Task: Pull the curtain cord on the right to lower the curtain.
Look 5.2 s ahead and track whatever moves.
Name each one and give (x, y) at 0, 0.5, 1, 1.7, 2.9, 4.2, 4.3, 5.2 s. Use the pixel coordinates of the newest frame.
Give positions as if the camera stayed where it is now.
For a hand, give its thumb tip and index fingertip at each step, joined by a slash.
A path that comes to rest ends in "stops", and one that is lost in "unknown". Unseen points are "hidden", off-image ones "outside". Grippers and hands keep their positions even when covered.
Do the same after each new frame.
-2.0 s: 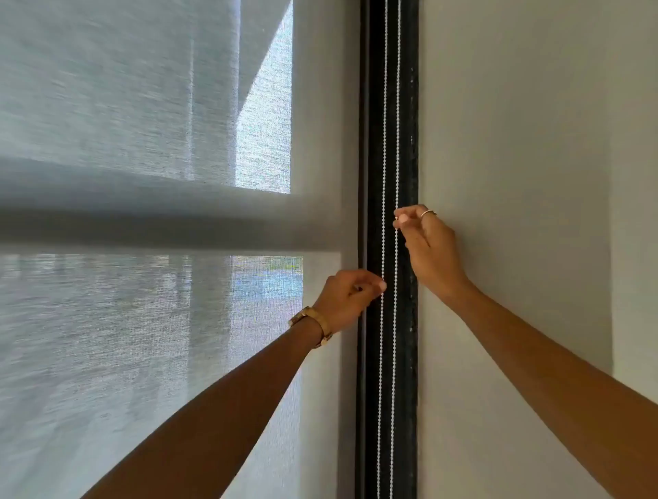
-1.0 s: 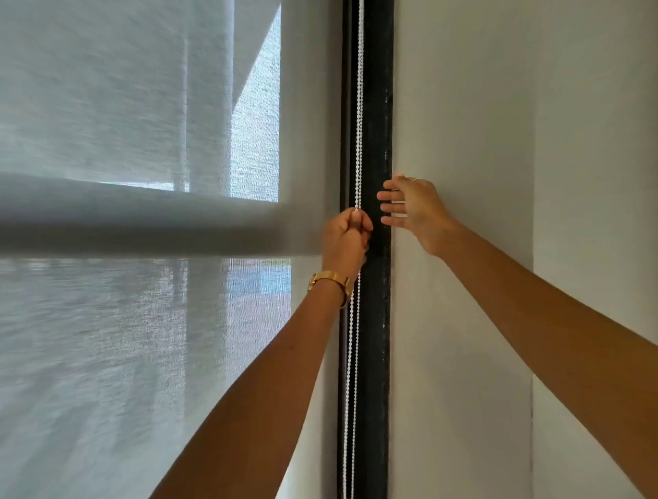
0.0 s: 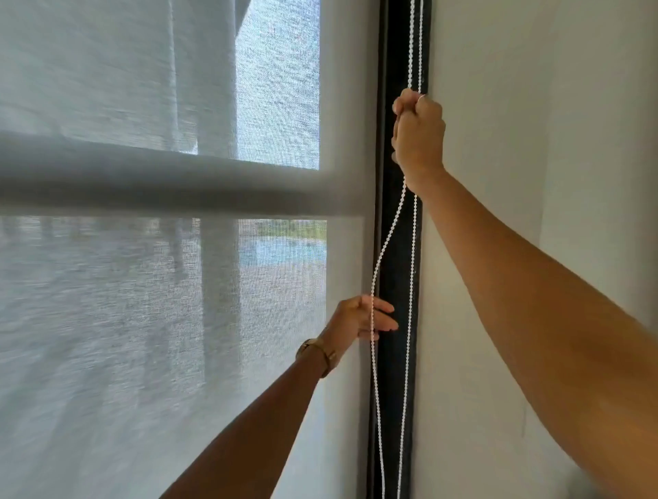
white beaded cord loop: (396, 226) (388, 236) (385, 237) (375, 243) (389, 248) (390, 264) (392, 266) (388, 253)
gray roller blind: (187, 247) (184, 214) (202, 218) (206, 225) (215, 214) (192, 235) (189, 233) (194, 187)
left hand: (373, 297)/(392, 311) (377, 139)/(399, 152) (383, 164)/(396, 158) (370, 319)/(376, 334) (385, 182)/(404, 186) (382, 292)/(395, 308) (377, 279)/(396, 286) (380, 198)/(399, 197)
right hand: (409, 116)/(392, 116) (383, 282)/(375, 310) (419, 285)/(371, 304) (383, 155)/(366, 148) (382, 349)/(376, 364) (401, 164)/(391, 152) (408, 177)/(399, 163) (394, 275)/(375, 277)

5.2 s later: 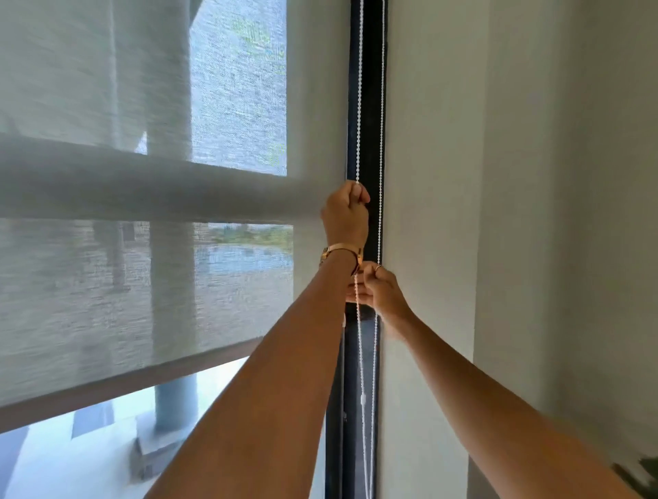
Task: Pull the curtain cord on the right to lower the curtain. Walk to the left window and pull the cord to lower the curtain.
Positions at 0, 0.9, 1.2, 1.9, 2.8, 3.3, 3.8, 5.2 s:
white beaded cord loop: (359, 252) (368, 247) (383, 235) (368, 269) (365, 229) (357, 240) (322, 288) hidden
gray roller blind: (173, 190) (160, 131) (169, 122) (168, 100) (168, 94) (143, 88) outside hidden
left hand: (351, 203)/(368, 202) (354, 311)/(371, 318) (336, 238)/(348, 239) (363, 231)/(381, 226) (360, 258)/(370, 262) (353, 255)/(371, 263) (308, 319)/(316, 309) unknown
right hand: (363, 272)/(347, 274) (375, 210)/(364, 202) (386, 250)/(378, 242) (366, 308)/(361, 313) (367, 176)/(350, 168) (359, 198)/(343, 192) (336, 294)/(326, 288) unknown

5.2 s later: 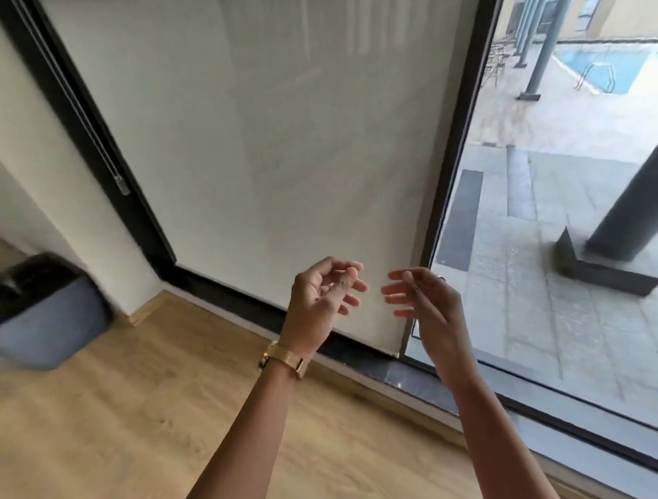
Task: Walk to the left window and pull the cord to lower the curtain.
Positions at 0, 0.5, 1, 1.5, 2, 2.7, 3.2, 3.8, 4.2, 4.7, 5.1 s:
white beaded cord loop: (70, 95) (70, 95) (70, 95) (70, 95) (55, 51) (26, 28) (6, 18) outside outside outside outside
gray roller blind: (288, 149) (288, 149) (288, 149) (288, 149) (288, 149) (288, 149) (288, 149) (12, 21) (18, 39) (13, 22) (19, 23)
left hand: (354, 271)/(362, 272) (104, 216)/(121, 217) (45, 140)/(59, 146) (48, 104)/(53, 106) (55, 81)/(56, 75) (38, 54)/(36, 52) outside outside outside outside/(16, 45) outside
right hand: (404, 278)/(390, 281) (161, 228)/(152, 233) (88, 151)/(80, 154) (55, 89)/(55, 94) (45, 48)/(55, 47) (16, 21)/(15, 25) (9, 15)/(12, 17) outside outside outside outside

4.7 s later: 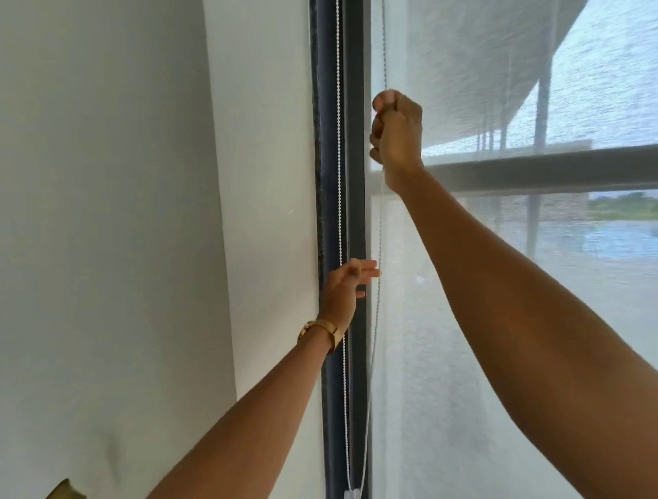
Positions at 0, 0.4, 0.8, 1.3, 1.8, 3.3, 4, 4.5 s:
white beaded cord loop: (379, 242) (365, 238) (369, 230) (359, 241) (359, 235) (347, 241) (348, 250) (363, 227)
gray roller blind: (519, 242) (521, 243) (525, 239) (504, 233) (487, 242) (485, 253) (476, 247) (484, 216)
left hand: (360, 261)/(378, 266) (360, 104)/(366, 114) (366, 109)/(390, 104) (360, 162)/(371, 168) (358, 261)/(369, 259) (335, 161)/(347, 156) (351, 263)/(361, 264) (349, 290)/(367, 292)
right hand: (390, 118)/(375, 117) (373, 235)/(362, 246) (371, 268)/(362, 285) (397, 127)/(363, 145) (365, 91)/(339, 91) (360, 248)/(338, 257) (346, 67)/(329, 78) (366, 155)/(357, 147)

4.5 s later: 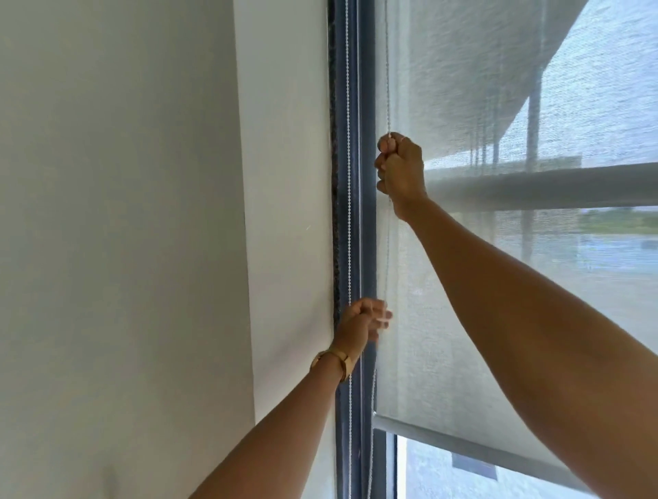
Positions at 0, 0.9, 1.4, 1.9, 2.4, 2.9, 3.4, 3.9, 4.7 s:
white beaded cord loop: (387, 242) (377, 235) (365, 252) (364, 247) (367, 254) (371, 251) (391, 245) (396, 236) (376, 242)
gray roller blind: (519, 231) (522, 211) (517, 208) (520, 193) (515, 182) (523, 174) (527, 169) (524, 147) (514, 145)
left hand: (370, 307)/(389, 310) (375, 122)/(385, 124) (359, 141)/(382, 151) (369, 163)/(386, 168) (371, 199)/(391, 208) (371, 227)/(390, 242) (385, 262)/(402, 274) (374, 206)/(390, 212) (374, 147)/(395, 144)
right hand: (391, 167)/(383, 159) (378, 263)/(373, 267) (370, 282)/(355, 288) (398, 143)/(369, 164) (393, 88)/(362, 110) (387, 101)/(364, 113) (404, 166)/(390, 163) (400, 224)/(391, 220) (379, 267)/(371, 272)

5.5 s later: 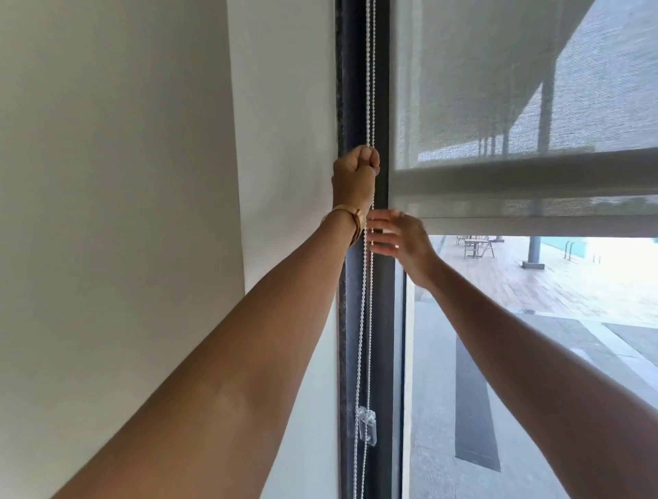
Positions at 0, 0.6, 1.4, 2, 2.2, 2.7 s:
white beaded cord loop: (368, 247) (370, 234) (375, 205) (374, 211) stops
gray roller blind: (526, 118) (525, 99) (516, 73) (518, 62) (524, 60) (547, 41)
left hand: (360, 169)/(377, 168) (371, 198)/(382, 199) (372, 239)/(382, 237) (370, 250)/(384, 248) (374, 245)/(390, 250) (367, 251)/(380, 252)
right hand: (392, 209)/(367, 217) (385, 93)/(362, 110) (386, 146)/(374, 140) (386, 165)/(373, 150) (392, 167)/(379, 148) (388, 166)/(374, 144)

